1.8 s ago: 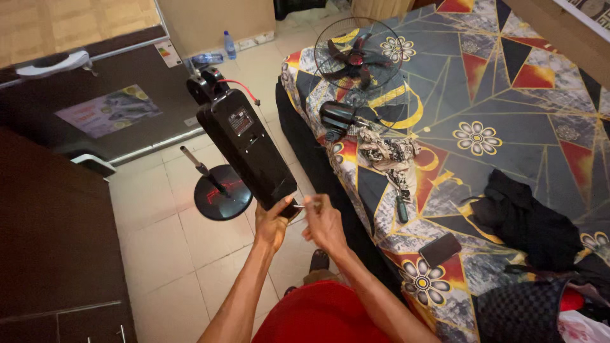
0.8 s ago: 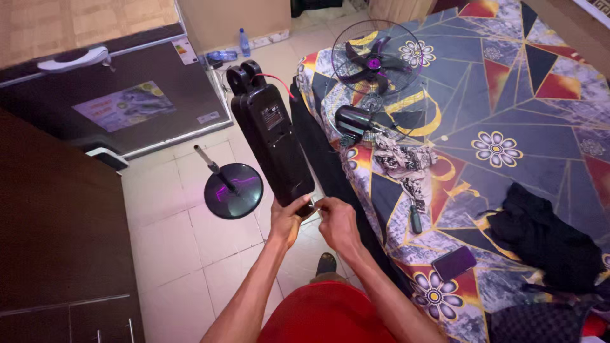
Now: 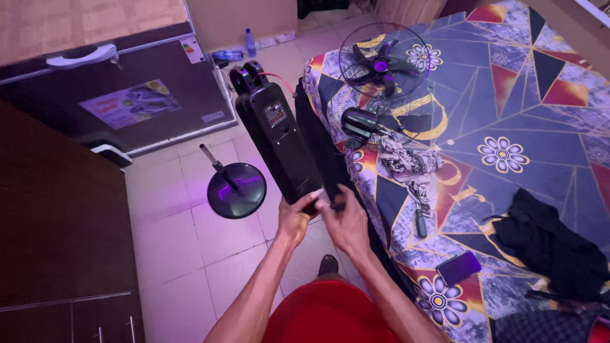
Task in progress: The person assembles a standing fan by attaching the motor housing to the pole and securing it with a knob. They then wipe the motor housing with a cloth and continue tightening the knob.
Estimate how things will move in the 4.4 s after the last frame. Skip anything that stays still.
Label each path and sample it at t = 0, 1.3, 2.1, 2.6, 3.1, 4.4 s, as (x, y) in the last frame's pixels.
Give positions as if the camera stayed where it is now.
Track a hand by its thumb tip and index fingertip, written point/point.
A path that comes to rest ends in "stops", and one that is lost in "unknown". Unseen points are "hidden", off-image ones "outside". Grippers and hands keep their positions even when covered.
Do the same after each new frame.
long black fan housing with red wire: (278, 141) (253, 102) (214, 71) (206, 80) (228, 98) (331, 85)
small silver bolt: hidden (301, 158) (238, 142) (251, 155) (301, 193) hidden
left hand: (313, 196)/(298, 180) (289, 151)/(280, 143) (230, 129)/(226, 114) (219, 136)/(229, 136) (226, 148)/(237, 146) (344, 125)/(346, 120)
right hand: (326, 208)/(341, 193) (306, 160)/(301, 151) (246, 140)/(240, 148) (256, 159)/(253, 160) (297, 200)/(298, 202) (411, 135)/(412, 130)

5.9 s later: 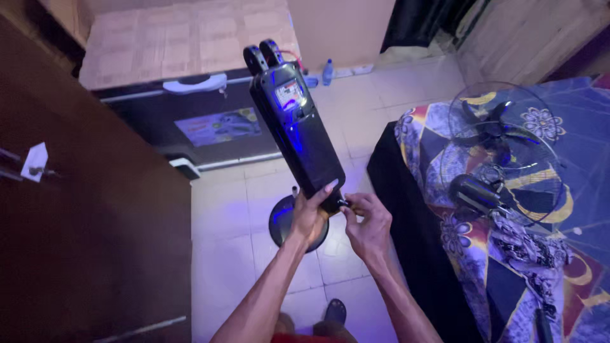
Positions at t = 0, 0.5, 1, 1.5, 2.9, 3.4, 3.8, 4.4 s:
long black fan housing with red wire: (300, 131) (293, 130) (258, 132) (245, 131) (198, 67) outside outside outside
round black fan base with pole: (294, 223) (294, 223) (294, 223) (294, 223) (303, 210) (296, 104) (273, 63) (246, 30)
small black tightening knob: (344, 203) (305, 210) (272, 214) (272, 205) (248, 119) outside outside outside
left hand: (328, 188)/(328, 176) (302, 199)/(300, 184) (267, 198)/(272, 181) (261, 189)/(268, 182) (230, 107)/(243, 106) outside outside outside
right hand: (344, 208)/(347, 196) (300, 210)/(308, 206) (262, 218)/(280, 210) (263, 210)/(278, 218) (300, 131)/(300, 134) outside outside outside

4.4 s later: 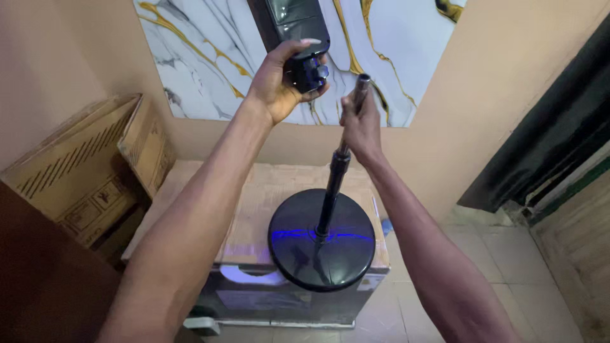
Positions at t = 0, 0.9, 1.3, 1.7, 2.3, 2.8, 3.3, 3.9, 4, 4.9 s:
long black fan housing with red wire: (291, 24) outside outside outside outside outside outside outside outside outside
round black fan base with pole: (322, 237) (312, 207) (316, 203) (322, 202) (319, 201) (312, 201) stops
small black tightening knob: (322, 71) (335, 22) (345, 27) (342, 25) (342, 20) (341, 29) (343, 34) (348, 33) (346, 31) (340, 36)
left hand: (302, 42)/(314, 46) outside/(332, 0) outside/(345, 4) outside/(340, 5) outside (334, 6)/(344, 8) (339, 10)/(349, 15) (342, 9)/(354, 9) (341, 3)/(354, 3) (334, 18)/(338, 16)
right hand: (344, 98)/(349, 102) (330, 75)/(338, 72) (339, 65)/(339, 62) (334, 61)/(340, 57) (337, 59)/(350, 50) (334, 49)/(350, 19) (340, 46)/(345, 28) (343, 34)/(351, 34) (342, 34)/(349, 27) (333, 40)/(341, 36)

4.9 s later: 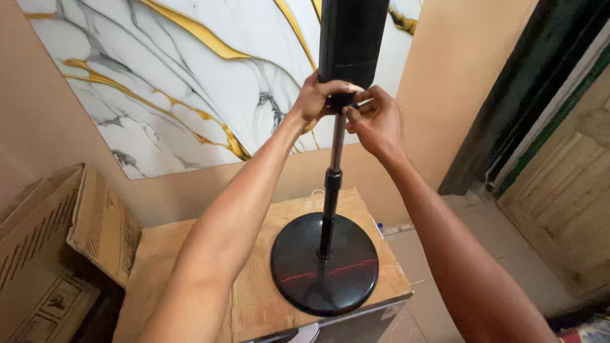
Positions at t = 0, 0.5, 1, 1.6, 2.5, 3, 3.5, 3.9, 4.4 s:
long black fan housing with red wire: (353, 33) (356, 41) (330, 42) (345, 47) (352, 56) (352, 58) (355, 65) (355, 67) (350, 65)
small black tightening knob: (354, 105) (357, 104) (345, 108) (352, 107) (351, 117) (340, 118) stops
left hand: (346, 86)/(346, 80) (343, 83)/(355, 79) (329, 79)/(337, 89) (331, 89)/(349, 105) (322, 99)/(345, 113) (320, 102)/(345, 118) (323, 99)/(348, 114) (322, 99)/(347, 116) (319, 98)/(343, 117)
right hand: (346, 111)/(355, 104) (344, 107)/(355, 120) (335, 104)/(345, 109) (345, 109)/(352, 118) (344, 113)/(357, 124) (334, 118)/(352, 120) (338, 109)/(351, 114) stops

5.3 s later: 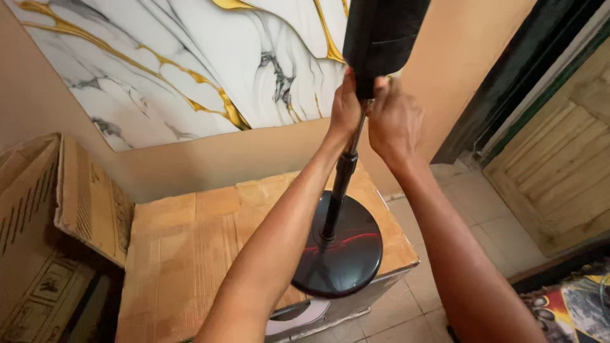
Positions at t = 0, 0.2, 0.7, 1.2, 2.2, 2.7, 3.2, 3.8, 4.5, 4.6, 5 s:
long black fan housing with red wire: (385, 29) (379, 29) (376, 26) (355, 29) (358, 27) (361, 21) (363, 18) (391, 2) (461, 54) (513, 78) outside
round black fan base with pole: (331, 242) (331, 242) (331, 242) (331, 242) (331, 242) (331, 242) (331, 242) (357, 236) (376, 286) (386, 296) outside
small black tightening knob: (383, 88) (379, 85) (383, 92) (371, 87) (375, 73) hidden hidden hidden (469, 131) hidden hidden
left hand: (345, 69)/(369, 86) (342, 66)/(368, 86) (351, 65)/(367, 73) (335, 72)/(348, 78) (331, 53)/(352, 53) (314, 50)/(349, 34) (315, 35)/(354, 31) (392, 48)/(369, 36) (505, 110)/(459, 78) (575, 163)/(503, 109) outside/(599, 288)
right hand: (382, 79)/(381, 101) (369, 85)/(382, 90) (376, 97)/(389, 89) (365, 87)/(375, 93) (372, 70)/(376, 78) (363, 95)/(377, 96) (372, 80)/(384, 84) (407, 61)/(400, 68) (473, 133)/(461, 139) (509, 157)/(486, 168) outside/(591, 301)

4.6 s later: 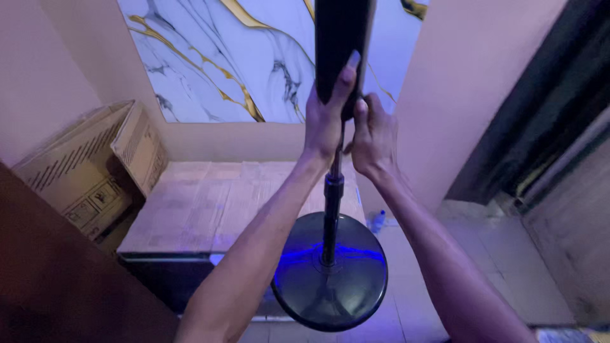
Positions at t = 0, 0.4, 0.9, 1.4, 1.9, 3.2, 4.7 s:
long black fan housing with red wire: (343, 38) (428, 140) (450, 288) outside outside outside hidden
round black fan base with pole: (329, 268) outside outside outside outside outside outside
left hand: (346, 77)/(349, 63) (414, 229)/(406, 203) outside outside outside outside outside
right hand: (358, 100)/(357, 114) (419, 236)/(408, 220) outside outside outside outside outside

